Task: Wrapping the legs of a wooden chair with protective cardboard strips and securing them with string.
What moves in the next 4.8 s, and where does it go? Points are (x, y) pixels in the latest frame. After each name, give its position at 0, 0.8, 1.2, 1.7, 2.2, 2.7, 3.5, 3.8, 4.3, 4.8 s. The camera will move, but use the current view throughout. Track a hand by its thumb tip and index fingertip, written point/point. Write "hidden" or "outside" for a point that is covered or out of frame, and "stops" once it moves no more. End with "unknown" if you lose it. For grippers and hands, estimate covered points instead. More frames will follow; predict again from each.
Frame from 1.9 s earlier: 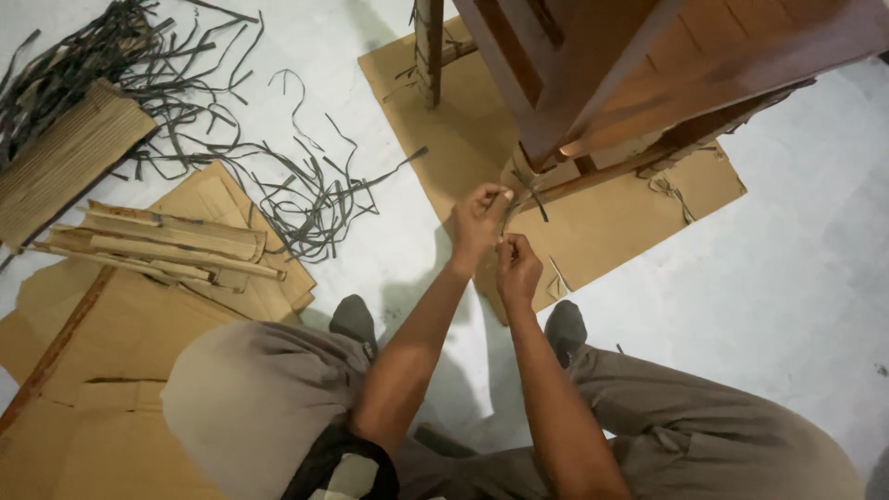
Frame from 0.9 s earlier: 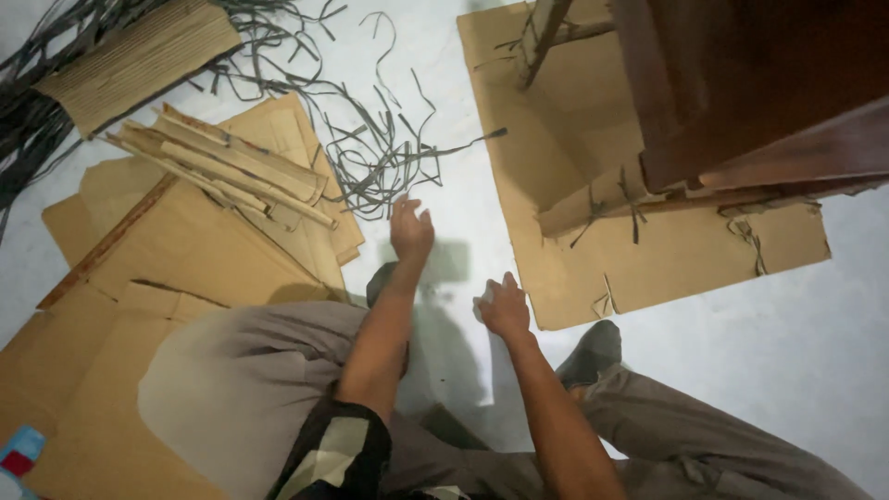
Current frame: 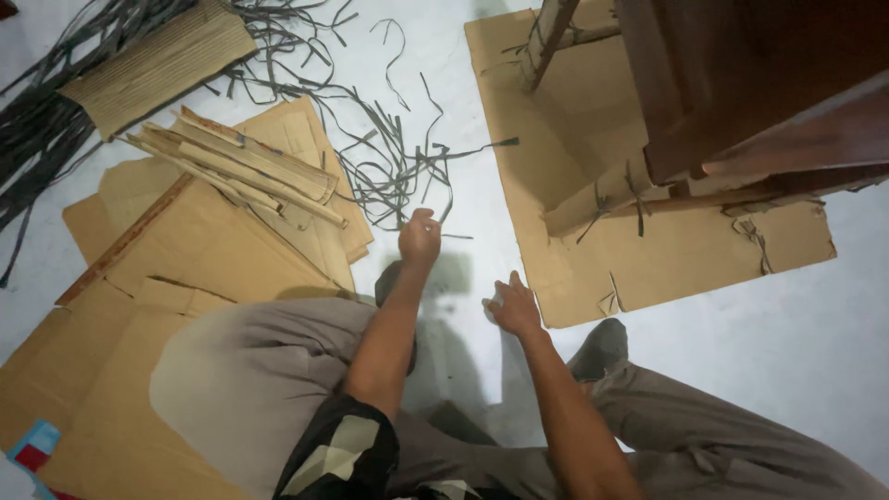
dark tying string: (428, 208) (525, 242) (603, 246) (609, 267) (605, 222) (603, 223) (579, 218) (570, 226) (567, 232) (573, 228)
dark tying string: (447, 235) (479, 242) (493, 237) (511, 236) stops
left hand: (431, 221)/(433, 215) (515, 245)/(523, 242) (483, 234)/(485, 230) (513, 219)/(514, 200) (590, 202)/(598, 194) (579, 197)/(608, 170) (558, 218)/(553, 213) (568, 220)/(564, 216) (570, 228)/(567, 227) (571, 229)/(567, 226)
right hand: (488, 303)/(499, 284) (551, 233)/(542, 232) (625, 246)/(621, 240) (666, 234)/(658, 237) (612, 211)/(610, 213) (608, 217)/(608, 227) (606, 232)/(600, 229) (585, 237)/(581, 237) (568, 240)/(564, 240) (580, 231)/(580, 231)

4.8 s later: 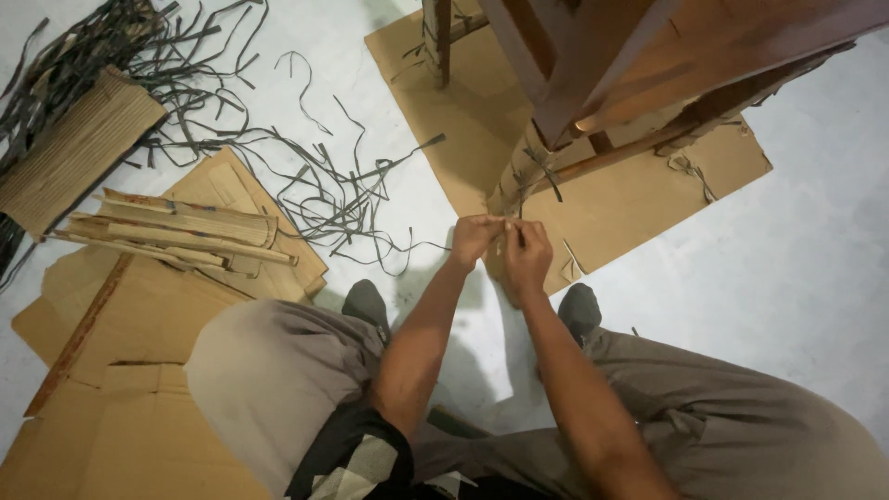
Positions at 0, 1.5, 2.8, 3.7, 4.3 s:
left hand: (508, 223)/(505, 220) (496, 208)/(500, 212) (483, 207)/(479, 209) (500, 202)/(494, 200) (502, 192)/(499, 193)
right hand: (507, 226)/(507, 225) (512, 218)/(511, 218) (527, 221)/(530, 219) (522, 221)/(526, 217) (510, 226)/(507, 223)

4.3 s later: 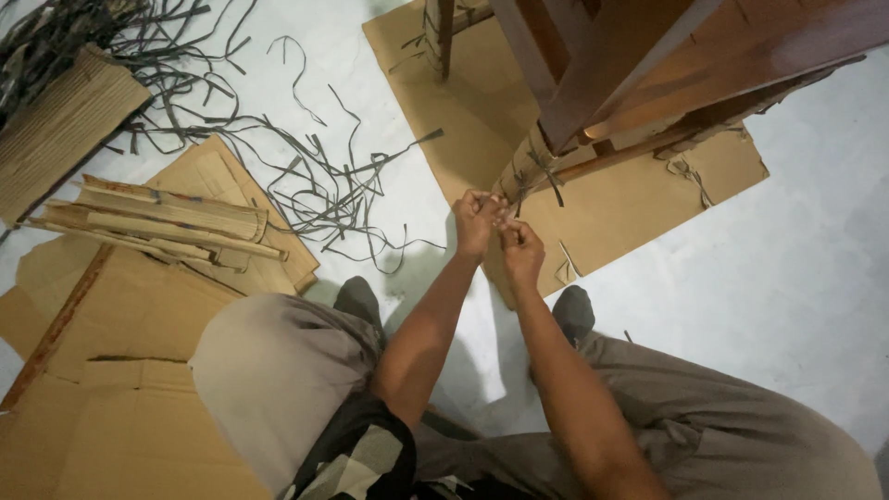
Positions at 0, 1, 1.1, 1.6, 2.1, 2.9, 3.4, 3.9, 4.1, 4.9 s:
left hand: (497, 193)/(493, 194) (500, 210)/(499, 194) (501, 210)/(501, 196) (497, 213)/(502, 202) (501, 203)/(495, 199) (505, 212)/(503, 214) (505, 209)/(502, 210) (501, 210)/(504, 211) (501, 208)/(503, 208) (500, 218)/(503, 208)
right hand: (504, 228)/(501, 225) (510, 226)/(503, 221) (509, 227)/(506, 228) (509, 224)/(506, 224) (510, 226)/(504, 221) (506, 226)/(504, 228) (510, 221)/(505, 218) (513, 212)/(516, 209) stops

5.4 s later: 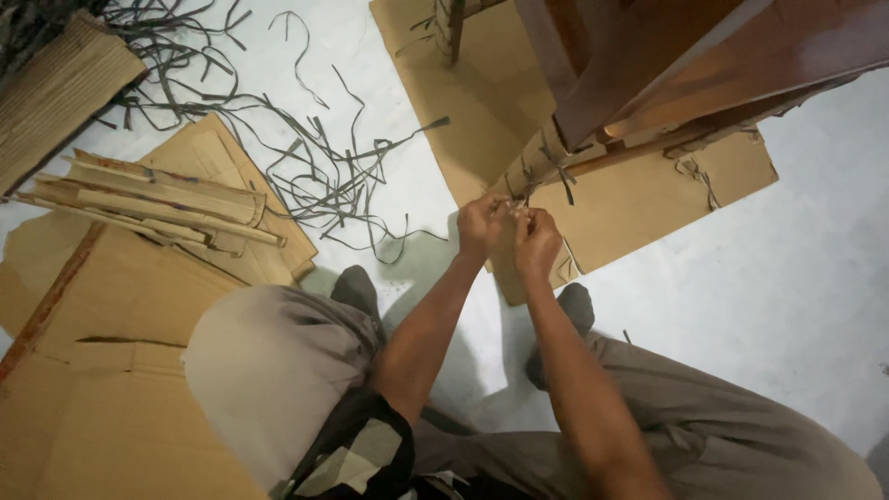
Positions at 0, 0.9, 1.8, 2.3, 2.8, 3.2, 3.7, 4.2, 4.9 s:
dark tying string: hidden hidden hidden hidden (367, 218) (368, 210) (446, 207) (475, 234) (589, 281)
dark tying string: (404, 240) (404, 240) (404, 240) (404, 240) (392, 239) (387, 246) (402, 271) stops
left hand: (507, 205)/(509, 200) (507, 208)/(507, 215) (511, 225)/(509, 222) (423, 248)/(424, 243) (378, 229)/(384, 233) (391, 215)/(384, 216) (442, 210)/(438, 205) (465, 218)/(460, 215) (493, 220)/(490, 210)
right hand: (523, 216)/(523, 216) (520, 223)/(523, 227) (503, 242)/(504, 247) (479, 282)/(485, 283) (473, 290)/(476, 289) (473, 291)/(476, 290) (471, 254)/(471, 257) (483, 242)/(481, 246) (608, 262)/(600, 273)

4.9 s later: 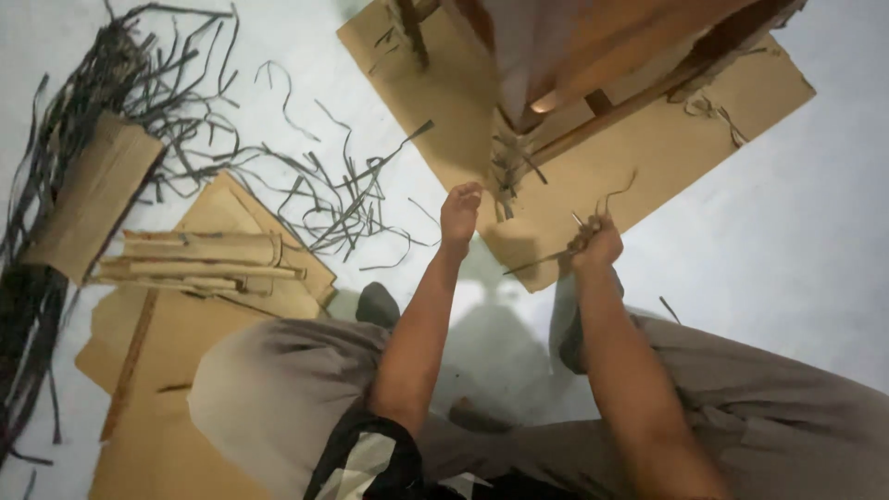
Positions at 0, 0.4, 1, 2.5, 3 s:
dark tying string: (590, 236) (542, 217) (508, 205) (501, 195) (509, 189)
small metal cutter: (579, 222) hidden hidden (519, 187) (533, 182)
left hand: (480, 193)/(477, 185) (496, 170)/(499, 172) (486, 194)/(483, 191) (496, 203)/(498, 199) (500, 200)/(505, 194)
right hand: (607, 213)/(600, 225) (542, 190)/(542, 191) (528, 204)/(527, 213) (510, 201)/(513, 200) (524, 193)/(529, 190)

